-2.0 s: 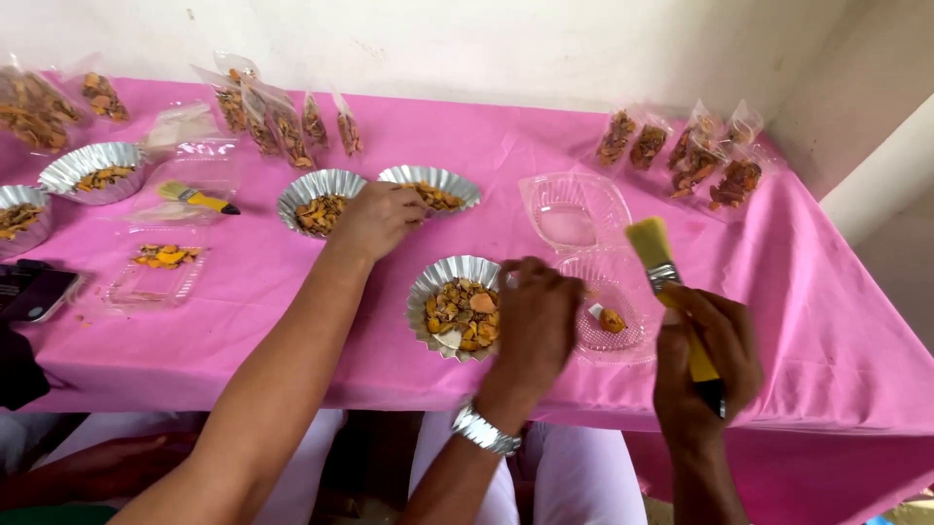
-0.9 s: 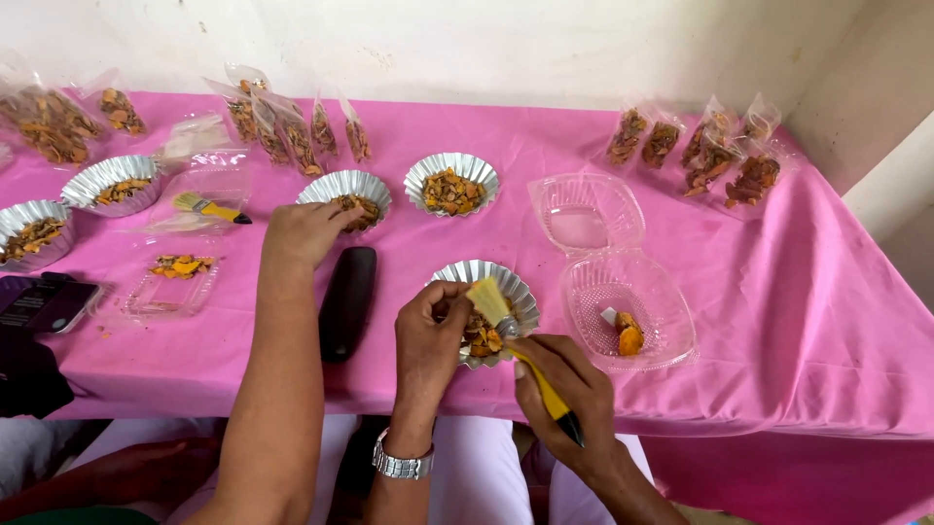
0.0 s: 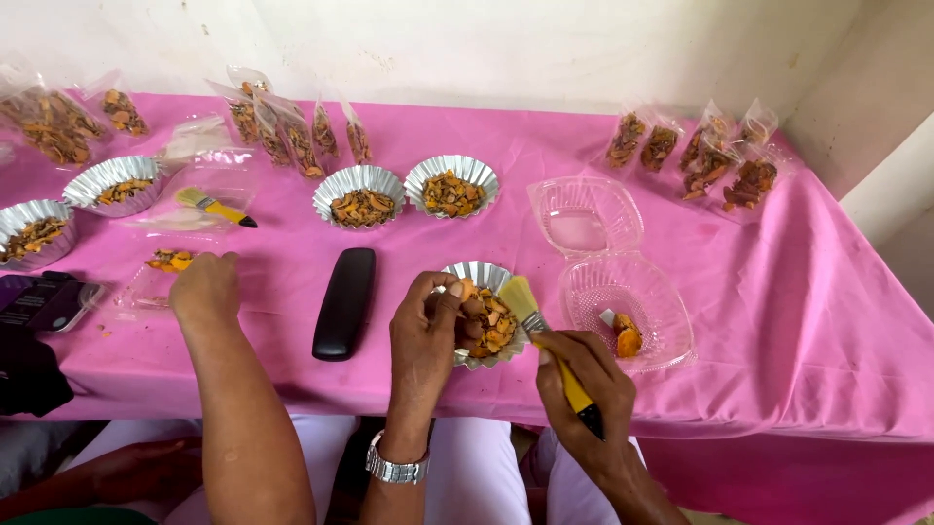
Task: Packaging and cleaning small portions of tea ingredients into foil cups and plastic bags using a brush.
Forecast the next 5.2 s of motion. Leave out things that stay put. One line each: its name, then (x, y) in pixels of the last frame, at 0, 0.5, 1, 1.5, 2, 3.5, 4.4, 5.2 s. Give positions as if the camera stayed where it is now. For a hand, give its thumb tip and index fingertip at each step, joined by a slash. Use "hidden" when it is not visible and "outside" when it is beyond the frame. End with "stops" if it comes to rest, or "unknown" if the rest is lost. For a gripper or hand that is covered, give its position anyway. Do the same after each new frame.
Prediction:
yellow-handled paintbrush: (550, 351) (530, 361) (583, 338) (694, 333) (570, 350) (593, 340) (629, 346) (556, 364)
dried orange slice: (464, 290) (480, 294) (493, 298) hidden hidden hidden hidden hidden
left hand: (458, 287)/(464, 290) (474, 306)/(482, 290) (489, 300)/(500, 294) (499, 300)/(507, 294) (485, 304)/(501, 299) (488, 307)/(501, 294) (477, 324)/(486, 318) (501, 300)/(506, 299)
right hand: (546, 357)/(535, 337) (532, 374)/(520, 349) (577, 350)/(571, 321) (697, 328)/(687, 312) (565, 366)/(559, 337) (587, 347)/(579, 322) (621, 354)/(619, 329) (556, 377)/(542, 349)

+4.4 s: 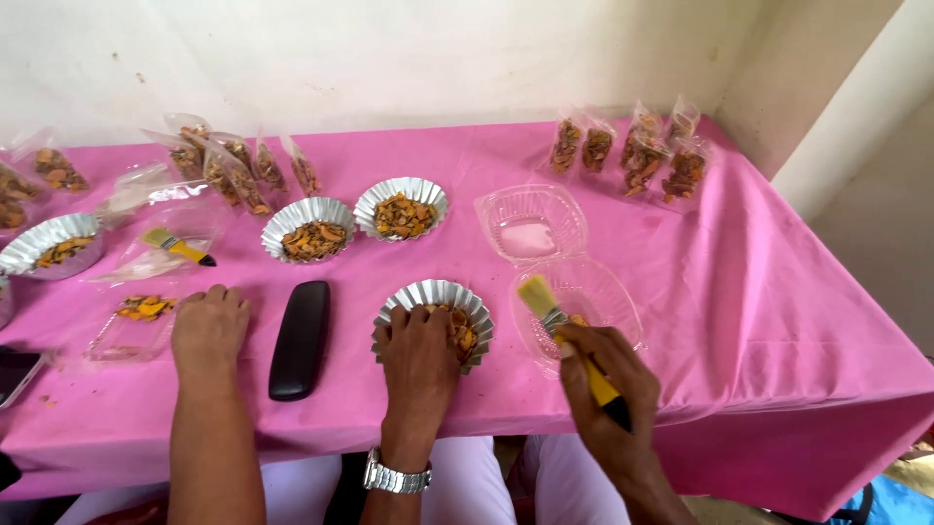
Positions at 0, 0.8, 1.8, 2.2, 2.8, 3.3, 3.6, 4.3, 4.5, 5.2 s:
yellow-handled paintbrush: (571, 349) (501, 376) (615, 342) (527, 374) (502, 376) (573, 346) (665, 340) (603, 351) (571, 356) (510, 367)
left hand: (436, 342)/(445, 335) (451, 317)/(456, 316) (454, 348)/(466, 331) (451, 310)/(454, 327) (442, 312)/(442, 341) (464, 298)/(478, 305) (522, 322)/(542, 303) (427, 315)/(432, 314) (423, 305)/(432, 311) (442, 299)/(449, 311)
right hand: (564, 357)/(560, 334) (503, 388)/(485, 363) (613, 338)/(607, 322) (525, 384)/(516, 359) (500, 392)/(489, 360) (574, 351)/(560, 336) (666, 334)/(659, 317) (598, 346)/(592, 332) (566, 362)/(559, 341) (506, 374)/(495, 354)

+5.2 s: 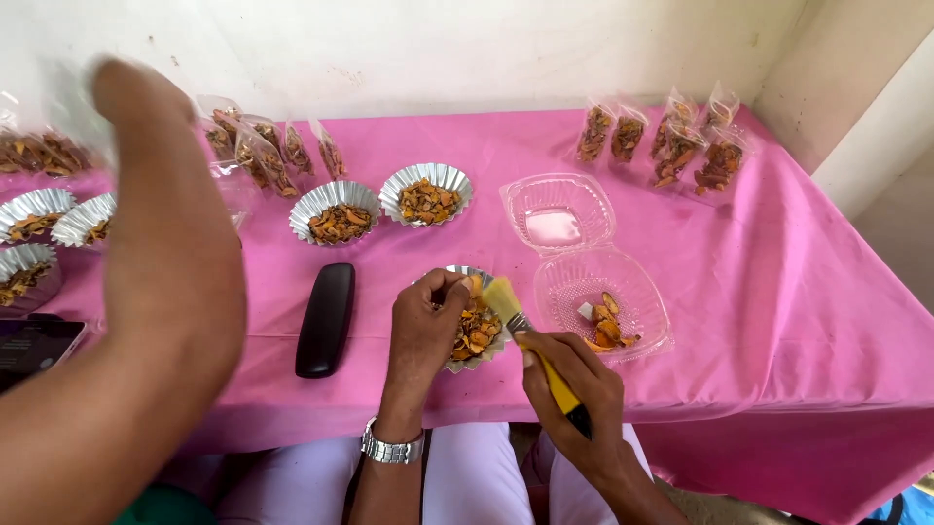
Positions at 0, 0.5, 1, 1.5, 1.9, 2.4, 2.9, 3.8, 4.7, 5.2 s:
yellow-handled paintbrush: (534, 351) (675, 334) (672, 337) (577, 359) (552, 372) (535, 361) (527, 359) (664, 323) (541, 362) (690, 335)
dried orange slice: (473, 286) (574, 291) hidden hidden hidden hidden hidden hidden hidden hidden
left hand: (466, 283)/(472, 295) (564, 294)/(579, 287) (467, 331)/(472, 324) (460, 334)/(469, 335) (464, 308)/(475, 324) (466, 306)/(472, 318) (464, 317)/(464, 311) (469, 331)/(474, 328) (472, 299)/(476, 303) (543, 323)/(558, 325)
right hand: (530, 358)/(520, 338) (676, 333)/(670, 316) (671, 333)/(667, 318) (564, 362)/(560, 344) (547, 384)/(542, 359) (529, 372)/(522, 346) (520, 375)/(510, 348) (663, 318)/(657, 304) (536, 373)/(526, 348) (689, 331)/(681, 317)

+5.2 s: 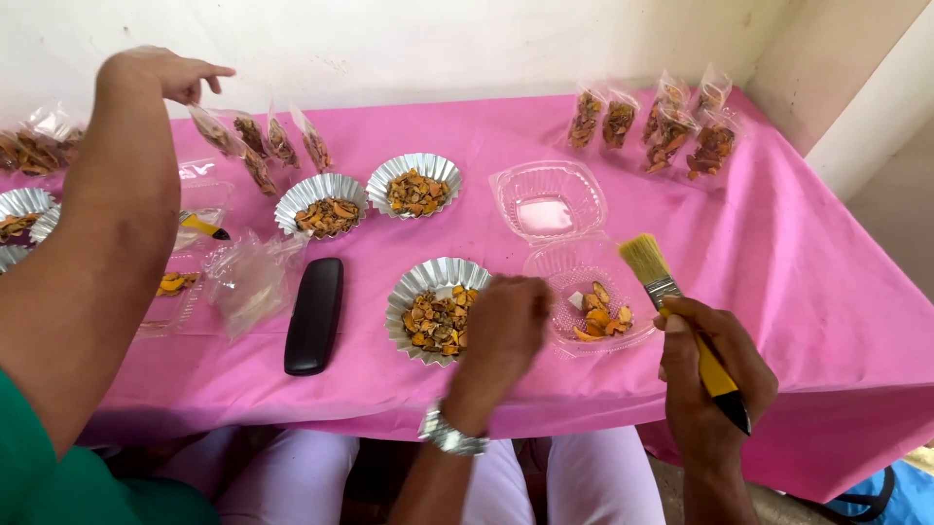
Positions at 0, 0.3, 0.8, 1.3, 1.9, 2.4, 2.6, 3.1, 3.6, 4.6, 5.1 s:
yellow-handled paintbrush: (682, 324) (657, 322) (601, 340) (522, 348) (532, 346) (685, 321) (712, 326) (672, 342) (524, 366) (503, 362) (579, 328)
left hand: (536, 312)/(550, 314) (456, 350)/(471, 332) (455, 311)/(461, 318) (443, 301)/(448, 312) (446, 318)/(453, 308) (584, 286)/(596, 298) (507, 287)/(517, 279) (448, 343)/(449, 336) (439, 316)/(434, 329) (435, 321)/(441, 316) (477, 307)/(498, 307)
right hand: (681, 320)/(673, 305) (656, 317)/(646, 304) (599, 348)/(589, 330) (513, 358)/(503, 334) (525, 352)/(514, 332) (686, 313)/(681, 297) (715, 319)/(709, 303) (670, 338)/(664, 326) (518, 387)/(507, 360) (496, 383)/(483, 354) (573, 333)/(563, 314)

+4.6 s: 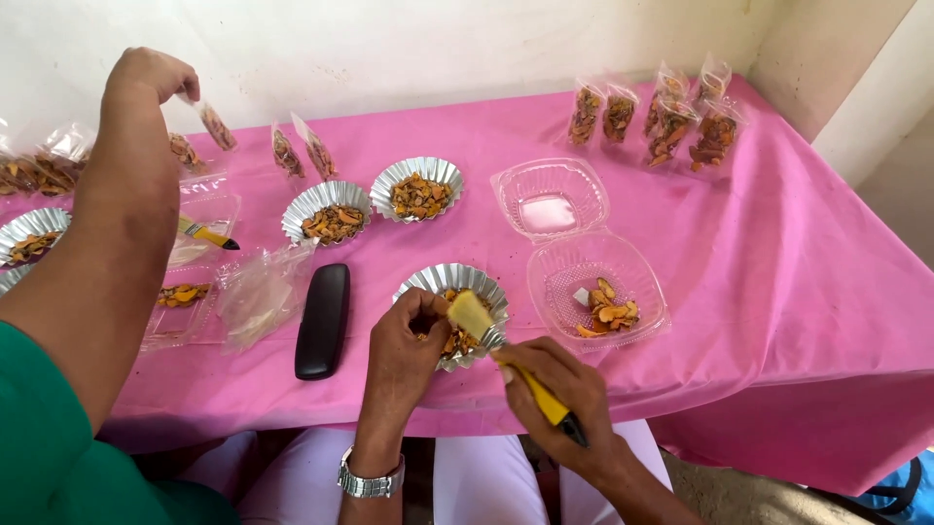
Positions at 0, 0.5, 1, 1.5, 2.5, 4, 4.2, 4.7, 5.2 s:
yellow-handled paintbrush: (512, 362) (587, 326) (671, 310) (647, 317) (520, 361) (620, 336) (602, 340) (525, 350) (509, 371)
left hand: (444, 324)/(450, 318) (486, 309)/(506, 308) (536, 356)/(548, 360) (248, 112)/(241, 108) (325, 149)/(325, 153) (446, 337)/(463, 315) (446, 324)/(451, 324) (443, 325)/(436, 318) (449, 323)/(448, 300)
right hand: (507, 383)/(492, 355) (582, 332)/(571, 312) (668, 304)/(660, 290) (642, 315)/(634, 303) (517, 379)/(500, 353) (612, 338)/(607, 323) (594, 346)/(587, 326) (517, 366)/(504, 344) (507, 383)/(491, 365)

